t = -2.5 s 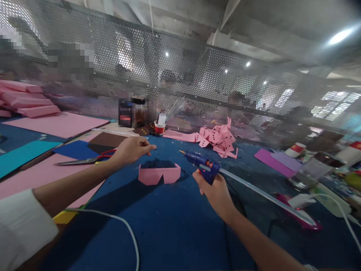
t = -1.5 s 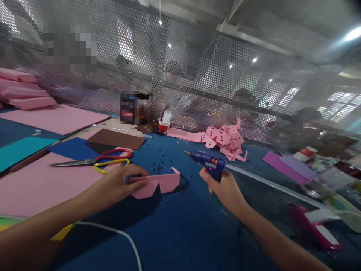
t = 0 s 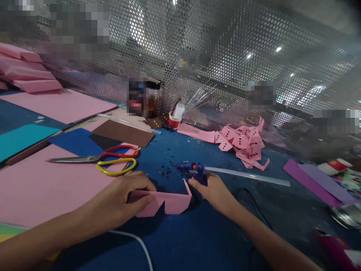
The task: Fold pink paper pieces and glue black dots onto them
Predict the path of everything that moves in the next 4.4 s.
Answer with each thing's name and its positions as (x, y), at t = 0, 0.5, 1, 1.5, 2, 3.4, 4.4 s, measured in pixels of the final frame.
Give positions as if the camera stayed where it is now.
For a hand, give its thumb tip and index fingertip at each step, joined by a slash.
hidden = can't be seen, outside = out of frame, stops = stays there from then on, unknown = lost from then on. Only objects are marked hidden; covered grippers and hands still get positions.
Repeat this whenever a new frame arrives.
folded pink paper glasses cutout: (162, 201) (162, 201) (162, 200) (160, 186) (161, 186) (162, 189) (161, 185)
blue hot glue gun: (195, 170) (194, 169) (195, 167) (217, 166) (213, 212) (204, 218) (204, 216)
left hand: (151, 197)/(154, 201) (152, 197)/(153, 201) (150, 196)/(153, 200) (150, 185)/(152, 185) (153, 188)/(152, 189) (153, 190)/(152, 191) (151, 186)/(150, 188)
right hand: (191, 178)/(192, 181) (190, 177)/(192, 181) (192, 176)/(195, 183) (208, 177)/(208, 183) (206, 225)/(211, 227) (210, 227)/(203, 217) (209, 227)/(205, 220)

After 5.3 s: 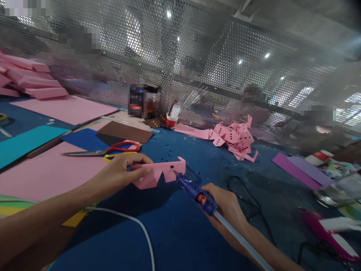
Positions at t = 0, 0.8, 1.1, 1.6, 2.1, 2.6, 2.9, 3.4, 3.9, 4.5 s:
folded pink paper glasses cutout: (160, 171) (160, 170) (160, 170) (160, 170) (159, 168) (152, 150) (139, 135) (134, 129) (138, 133) (138, 134)
blue hot glue gun: (197, 193) (198, 193) (197, 194) (199, 194) (204, 190) (207, 186) (207, 180) (186, 159) (180, 161) (179, 160)
small black dot: (172, 167) (172, 167) (172, 167) (172, 166) (171, 163) (161, 143) (147, 126) (140, 120) (144, 125) (145, 126)
left hand: (152, 169)/(153, 172) (152, 169)/(152, 172) (152, 169)/(152, 172) (153, 167)/(152, 171) (153, 166)/(153, 169) (144, 151)/(144, 156) (134, 145)/(134, 144) (126, 133)/(126, 136) (129, 136)/(131, 138) (131, 137)/(132, 139)
right hand: (203, 200)/(199, 197) (204, 200)/(201, 198) (205, 201)/(200, 198) (203, 200)/(200, 197) (201, 199)/(200, 195) (198, 194)/(201, 195) (199, 189)/(199, 188) (183, 167)/(184, 171) (178, 168)/(178, 168) (177, 168)/(179, 168)

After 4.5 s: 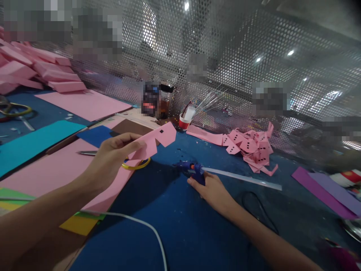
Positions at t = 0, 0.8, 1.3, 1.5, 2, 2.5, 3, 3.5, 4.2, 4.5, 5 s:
folded pink paper glasses cutout: (153, 139) (159, 148) (171, 166) stops
blue hot glue gun: (192, 169) (217, 174) (218, 195) (216, 197) (214, 195) (212, 194) (212, 195) (212, 195) (212, 194) (212, 194) (215, 196)
small black dot: (161, 131) (168, 140) (181, 159) stops
left hand: (146, 143)/(147, 144) (152, 149)/(150, 156) (163, 166)/(162, 170) (163, 167)/(162, 171) (164, 170)/(162, 173) (165, 172)/(163, 175) (165, 170)/(163, 175) stops
right hand: (189, 178)/(190, 176) (209, 182)/(208, 186) (208, 205)/(210, 211) (208, 205)/(213, 213) (207, 205)/(210, 210) (206, 203)/(211, 209) (207, 206)/(209, 209) (205, 206)/(209, 210) (206, 204)/(210, 209) (206, 205)/(211, 209) (207, 206)/(213, 212)

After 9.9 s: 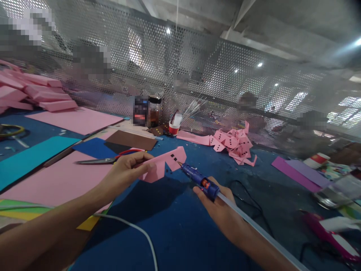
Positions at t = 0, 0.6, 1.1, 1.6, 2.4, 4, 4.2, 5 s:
folded pink paper glasses cutout: (163, 161) (163, 161) (163, 161) (163, 160) (160, 158) (158, 155) (157, 155) (156, 152)
small black dot: (172, 156) (172, 156) (172, 155) (172, 155) (169, 152) (167, 150) (166, 150) (164, 146)
small black dot: (175, 159) (175, 159) (175, 159) (175, 159) (172, 155) (169, 153) (169, 153) (167, 149)
left hand: (156, 162)/(155, 168) (156, 162)/(155, 168) (156, 162)/(155, 168) (156, 163)/(155, 168) (154, 159)/(153, 165) (152, 157)/(150, 164) (151, 156)/(150, 162) (150, 155)/(149, 159)
right hand: (197, 189)/(204, 196) (197, 189)/(205, 197) (197, 189)/(204, 196) (197, 189)/(206, 197) (198, 187)/(200, 191) (200, 186)/(201, 186) unknown

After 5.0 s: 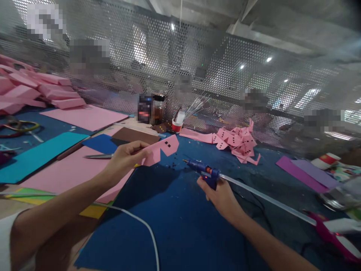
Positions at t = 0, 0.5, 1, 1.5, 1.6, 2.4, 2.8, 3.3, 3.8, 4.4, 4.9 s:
folded pink paper glasses cutout: (159, 148) (158, 149) (158, 148) (155, 146) (155, 146) (156, 147) (157, 148) (163, 156) (165, 159) stops
blue hot glue gun: (204, 171) (198, 172) (204, 172) (203, 173) (203, 173) (202, 173) (206, 171) (206, 175) (204, 177) stops
small black dot: (166, 143) (166, 143) (165, 143) (161, 140) (161, 140) (163, 141) (163, 142) (171, 151) (173, 153) stops
small black dot: (169, 146) (168, 145) (168, 146) (164, 143) (164, 143) (165, 144) (166, 145) (173, 154) (176, 157) stops
left hand: (152, 151)/(151, 155) (151, 152)/(151, 156) (152, 151)/(151, 152) (149, 148)/(148, 152) (149, 148)/(149, 151) (150, 150)/(149, 153) (151, 150)/(149, 154) (157, 156)/(156, 161) (158, 158)/(157, 163) stops
right hand: (199, 179)/(199, 182) (195, 178)/(196, 181) (200, 180)/(202, 184) (200, 180)/(201, 184) (200, 180)/(201, 184) (200, 180)/(203, 188) (201, 178)/(203, 183) (200, 183)/(202, 188) stops

